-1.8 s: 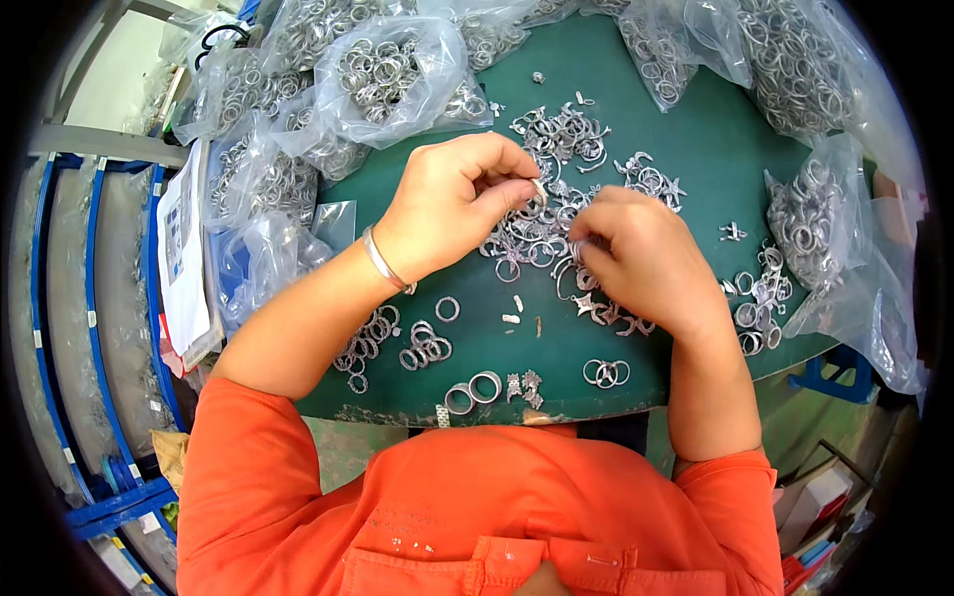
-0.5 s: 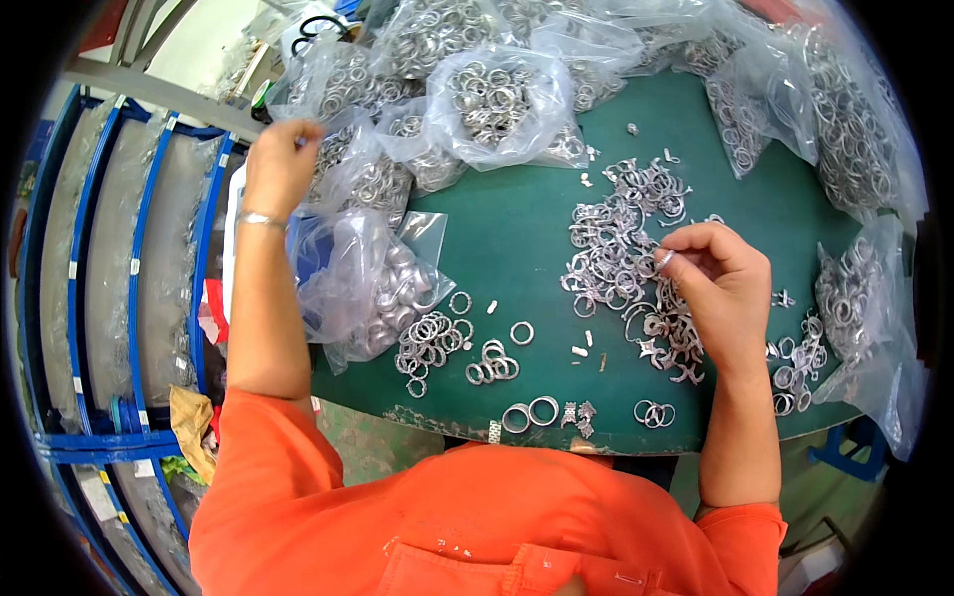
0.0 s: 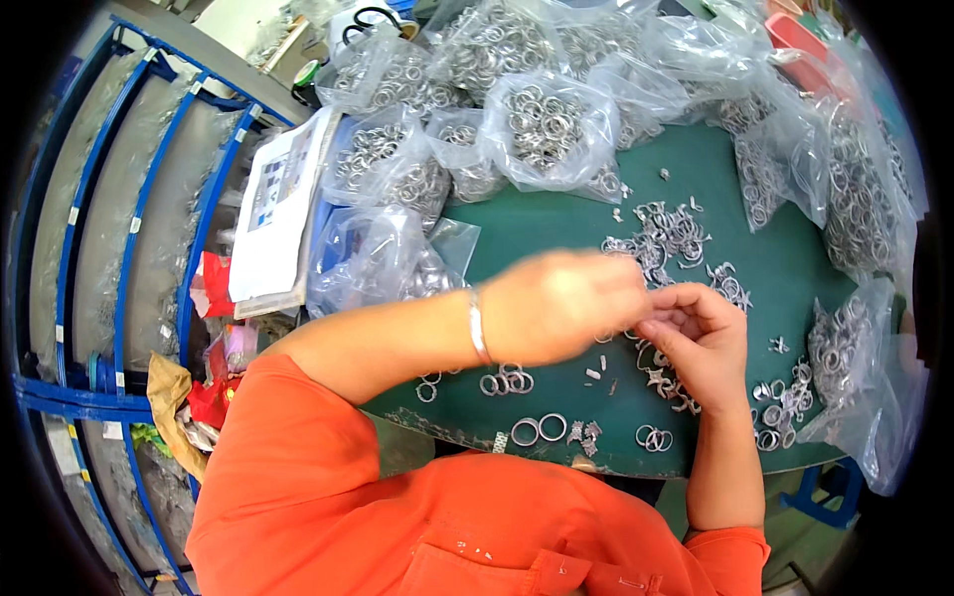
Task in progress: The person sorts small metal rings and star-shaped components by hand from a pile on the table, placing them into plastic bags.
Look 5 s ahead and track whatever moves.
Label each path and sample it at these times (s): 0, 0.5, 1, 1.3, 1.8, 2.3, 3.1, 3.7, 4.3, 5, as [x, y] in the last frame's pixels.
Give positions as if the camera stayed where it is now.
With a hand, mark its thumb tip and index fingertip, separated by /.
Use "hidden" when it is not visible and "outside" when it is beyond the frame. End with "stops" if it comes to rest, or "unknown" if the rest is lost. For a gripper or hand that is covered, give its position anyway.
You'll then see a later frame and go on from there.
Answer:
small silver ring: hidden hidden hidden hidden [640, 259] [606, 266] [653, 300] hidden hidden [628, 320]
left hand: [613, 313]/[632, 302] [403, 44]/[408, 26] [656, 236]/[660, 224] [638, 258]/[649, 231] [637, 261]/[641, 253] [595, 271]/[601, 262] [647, 297]/[658, 276] [626, 318]/[643, 284] [638, 298]/[646, 286] [624, 314]/[633, 297]
right hand: [646, 317]/[647, 309] [709, 269]/[711, 257] [701, 266]/[706, 246] [705, 269]/[708, 246] [686, 280]/[691, 267] [737, 287]/[740, 274] [669, 300]/[681, 284] [670, 311]/[675, 296] [675, 307]/[681, 290] [691, 288]/[690, 275]

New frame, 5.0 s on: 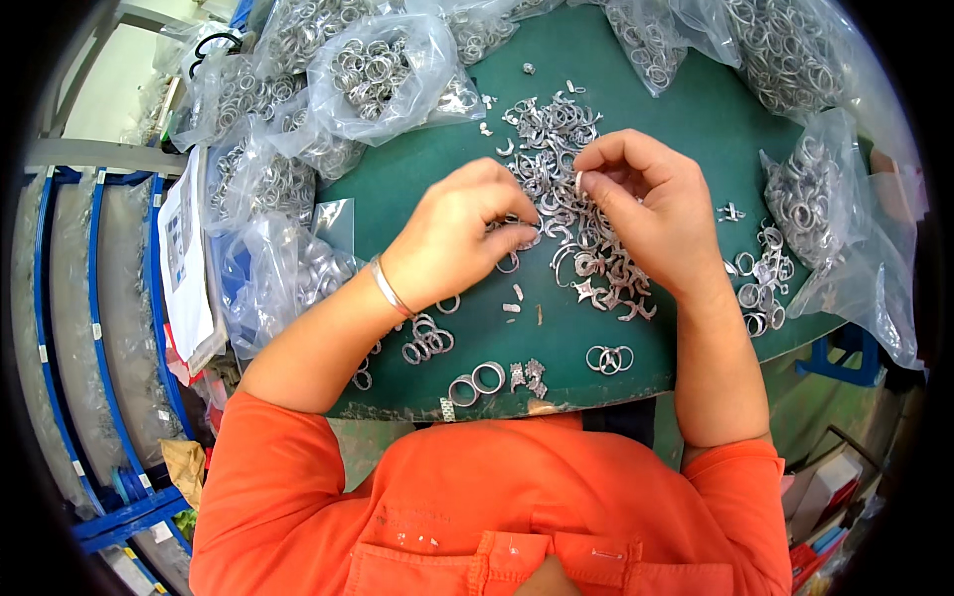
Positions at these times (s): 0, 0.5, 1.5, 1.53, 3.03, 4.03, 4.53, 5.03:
small silver ring: [532, 238] [530, 218] hidden hidden hidden hidden hidden hidden
left hand: [526, 233]/[528, 211] [527, 215]/[528, 213] [186, 106]/[175, 97] [189, 101]/[178, 90] [471, 272]/[468, 232] [476, 275]/[476, 237] stops
right hand: [590, 178]/[583, 164] [592, 195]/[579, 191] [512, 290]/[508, 276] [516, 277]/[510, 264] [623, 225]/[627, 213] [679, 177]/[678, 164] [651, 181]/[658, 163] [621, 178]/[629, 172]

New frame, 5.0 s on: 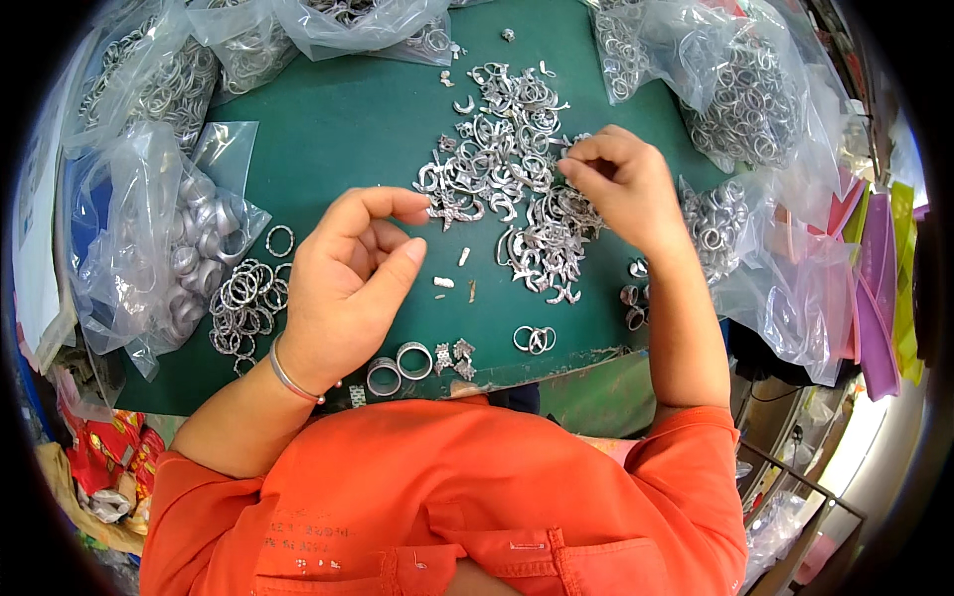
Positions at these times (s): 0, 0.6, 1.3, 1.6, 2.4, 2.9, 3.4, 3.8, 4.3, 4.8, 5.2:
few silver rings: hidden [593, 158] [588, 207] [594, 234] [612, 229] [699, 61] hidden hidden hidden hidden hidden
silver band rings: hidden hidden hidden hidden hidden [518, 161] [506, 184] [515, 228] [435, 191] [450, 229] [430, 151]
left hand: [413, 246]/[423, 205] [438, 257]/[453, 241] [535, 190]/[523, 181] [528, 195]/[518, 188] [525, 143]/[515, 126] [512, 158]/[511, 150] [501, 179]/[509, 167] [507, 214]/[514, 204] [431, 162]/[464, 159] [453, 189]/[485, 195] [457, 158]/[453, 146]
right hand: [566, 166]/[573, 162] [595, 163]/[600, 152] [597, 206]/[596, 195] [600, 216]/[592, 198] [655, 203]/[629, 205] [707, 62]/[699, 42] [552, 160]/[560, 117] [541, 217]/[533, 205] [529, 152]/[552, 147] [521, 126]/[528, 112] [515, 160]/[513, 137]

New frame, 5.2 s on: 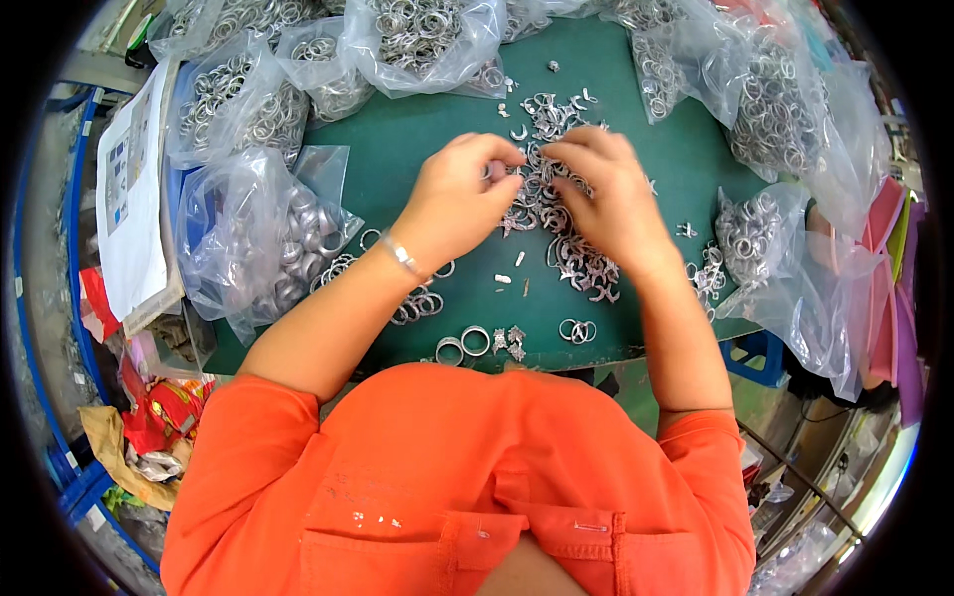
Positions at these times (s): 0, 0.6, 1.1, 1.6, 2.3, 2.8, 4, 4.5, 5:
silver band rings: [495, 171] [519, 185] [519, 196] [406, 142] hidden hidden hidden hidden hidden
small bunch of silver rings: hidden [604, 197] [571, 210] [582, 195] [598, 229] hidden [545, 187] [619, 198] [611, 188]
left hand: [517, 177]/[514, 167] [553, 194]/[554, 187] [551, 197]/[554, 199] [387, 114]/[433, 105] [169, 1]/outside [516, 282]/[550, 242] [498, 198]/[505, 171] [524, 204]/[527, 175] [515, 181]/[510, 177]
right hand: [566, 178]/[564, 159] [598, 189]/[596, 178] [570, 210]/[565, 191] [577, 195]/[580, 186] [590, 223]/[590, 215] [538, 244]/[545, 208] [550, 193]/[554, 179] [612, 193]/[602, 182] [573, 188]/[559, 169]

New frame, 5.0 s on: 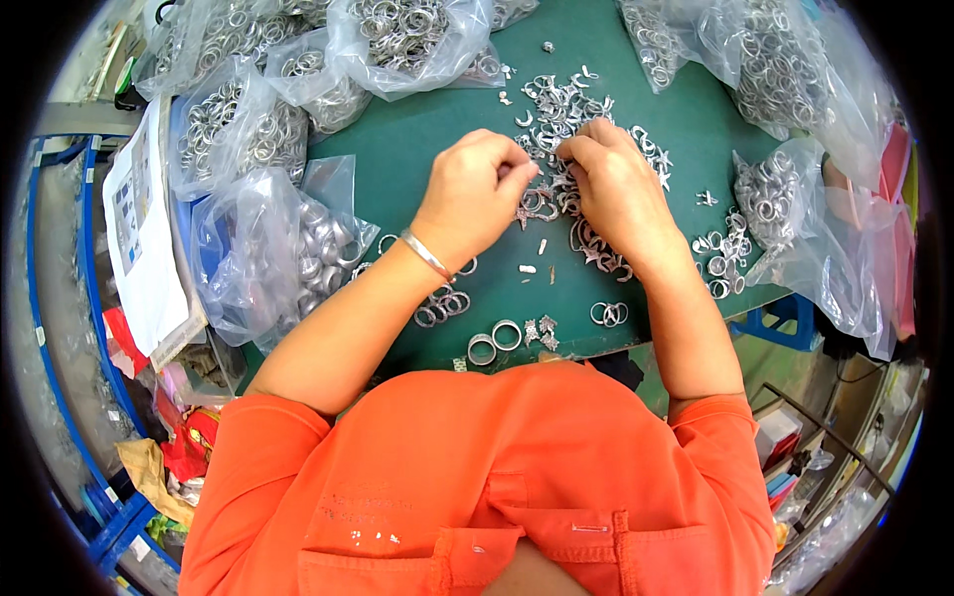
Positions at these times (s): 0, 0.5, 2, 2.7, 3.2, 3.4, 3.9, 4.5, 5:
small bunch of silver rings: [624, 164] [614, 154] [596, 163] [644, 167] [725, 108] [750, 90] hidden hidden hidden
thin silver rings: hidden hidden hidden hidden hidden hidden hidden [540, 80] [518, 96]
left hand: [525, 168]/[520, 165] [562, 167]/[560, 155] [580, 164]/[576, 155] [591, 154]/[587, 163] [618, 172]/[625, 144] [574, 155]/[583, 122] [509, 123]/[514, 105] [532, 77]/[539, 69] [520, 104]/[511, 93]
right hand: [585, 168]/[569, 151] [617, 151]/[614, 139] [601, 169]/[609, 166] [646, 144]/[633, 144] [623, 126]/[589, 122] [742, 62]/[722, 46] [703, 9]/outside [564, 107]/[568, 95] [603, 130]/[604, 123]

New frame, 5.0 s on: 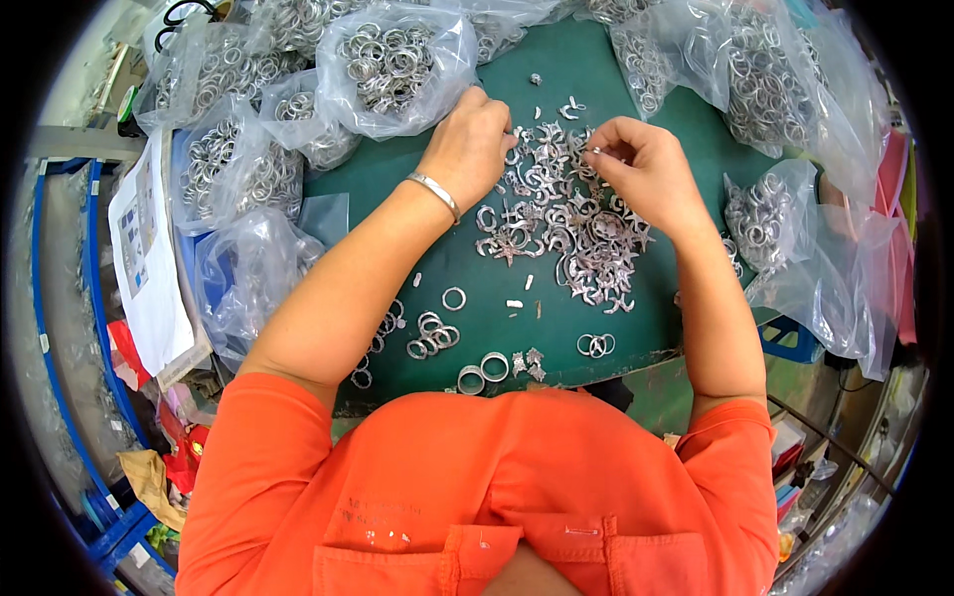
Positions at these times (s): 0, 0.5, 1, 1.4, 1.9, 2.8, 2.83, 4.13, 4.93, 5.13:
thin silver rings: [506, 134] [481, 155] [529, 178] [531, 207] [580, 223] [736, 56] [719, 47] hidden hidden hidden
left hand: [511, 138]/[501, 127] [500, 121]/[512, 125] [553, 187]/[538, 178] [571, 209]/[563, 206] [567, 227]/[559, 220] [513, 200]/[510, 159] [509, 200]/[506, 161] [529, 217]/[530, 210] [487, 229]/[484, 187] [496, 235]/[491, 186]
right hand: [591, 164]/[593, 155] [576, 167]/[578, 163] [623, 199]/[619, 182] [581, 230]/[584, 210] [590, 221]/[581, 195] [737, 50]/[728, 36] [724, 42]/[712, 29] [590, 236]/[591, 224] [594, 140]/[582, 126] [593, 140]/[582, 121]

